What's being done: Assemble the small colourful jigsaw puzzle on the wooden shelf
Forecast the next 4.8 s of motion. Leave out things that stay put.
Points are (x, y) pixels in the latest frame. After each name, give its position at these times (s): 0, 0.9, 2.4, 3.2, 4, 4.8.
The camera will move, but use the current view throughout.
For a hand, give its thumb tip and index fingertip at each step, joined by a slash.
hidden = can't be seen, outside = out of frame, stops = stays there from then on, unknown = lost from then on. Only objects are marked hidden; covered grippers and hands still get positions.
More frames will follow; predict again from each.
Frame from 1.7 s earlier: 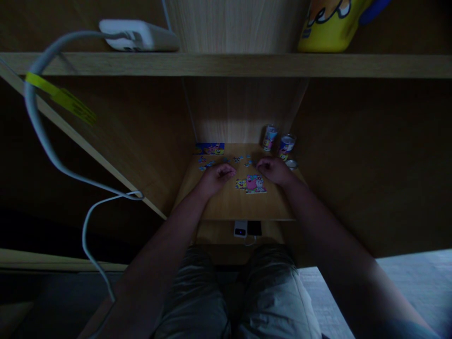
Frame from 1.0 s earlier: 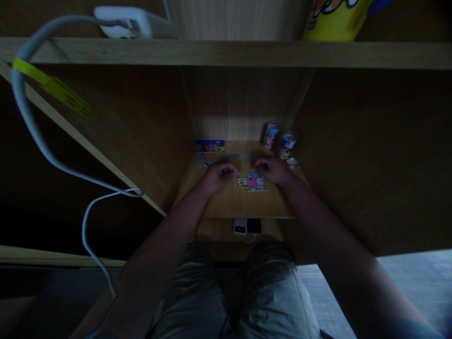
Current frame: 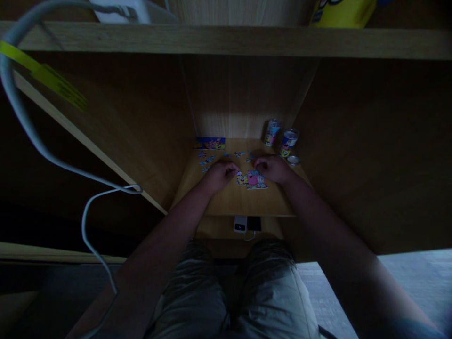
small blue and pink jigsaw piece: hidden hidden hidden hidden (229, 162) (246, 168)
left hand: (237, 173)/(240, 174) (232, 175)/(240, 179) (206, 155)/(210, 155) (217, 165)/(214, 165) (227, 164)/(231, 162) (245, 172)/(250, 169)
right hand: (258, 167)/(255, 170) (276, 146)/(274, 146) (272, 152)/(271, 154) (270, 154)/(269, 155) (258, 159)/(256, 161) (245, 167)/(248, 169)

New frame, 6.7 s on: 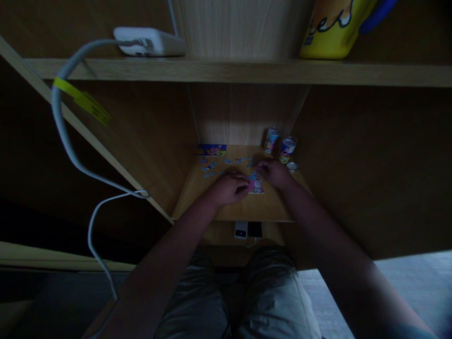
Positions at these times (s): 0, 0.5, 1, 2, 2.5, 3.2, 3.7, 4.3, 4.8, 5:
left hand: (250, 190)/(254, 189) (250, 189)/(252, 189) (244, 185)/(249, 185) (211, 169)/(207, 165) (211, 170)/(209, 166) (208, 172)/(205, 168) (209, 170)/(210, 167) stops
right hand: (257, 168)/(257, 170) (267, 164)/(266, 164) stops

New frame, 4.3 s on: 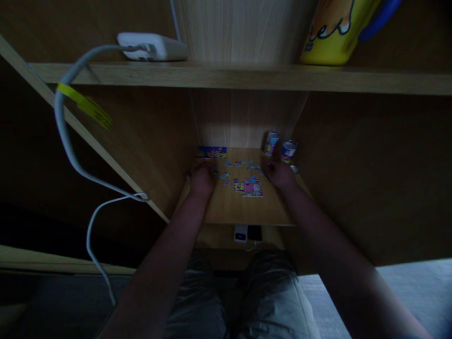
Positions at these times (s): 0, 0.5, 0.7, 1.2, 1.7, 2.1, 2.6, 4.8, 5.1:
small light blue jigsaw piece: hidden hidden hidden (235, 173) (245, 176) (248, 180) stops
left hand: (211, 174)/(213, 168) (212, 173)/(212, 170) (212, 173)/(212, 171) (235, 174)/(234, 172) (244, 180)/(241, 180) (247, 189)/(248, 190) (248, 190)/(246, 194) unknown
right hand: (265, 167)/(265, 168) (266, 167)/(265, 168) (265, 167)/(265, 168) (251, 168)/(251, 170) (246, 175)/(248, 175) (257, 173)/(258, 173) (257, 177)/(257, 176) unknown

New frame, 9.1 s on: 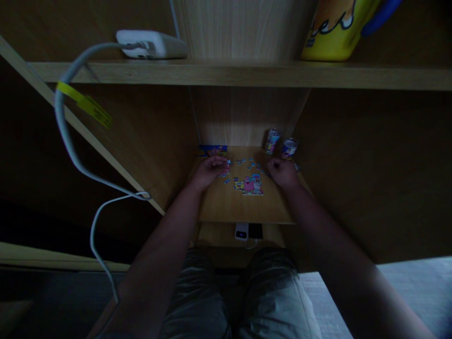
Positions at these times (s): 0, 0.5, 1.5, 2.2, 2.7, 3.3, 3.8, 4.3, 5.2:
small blue and white jigsaw piece: (228, 163) (234, 167) (237, 178) stops
left hand: (230, 166)/(226, 162) (236, 170)/(232, 165) (239, 183)/(237, 183) (239, 185)/(236, 186) (207, 165)/(207, 161) (210, 167)/(213, 165) (211, 167)/(211, 169) (233, 173)/(235, 167) (230, 173)/(232, 175)
right hand: (267, 162)/(270, 171) (255, 161)/(256, 165) (237, 176)/(240, 176) (240, 179)/(241, 181) (257, 161)/(255, 162) (259, 161)/(258, 164) stops

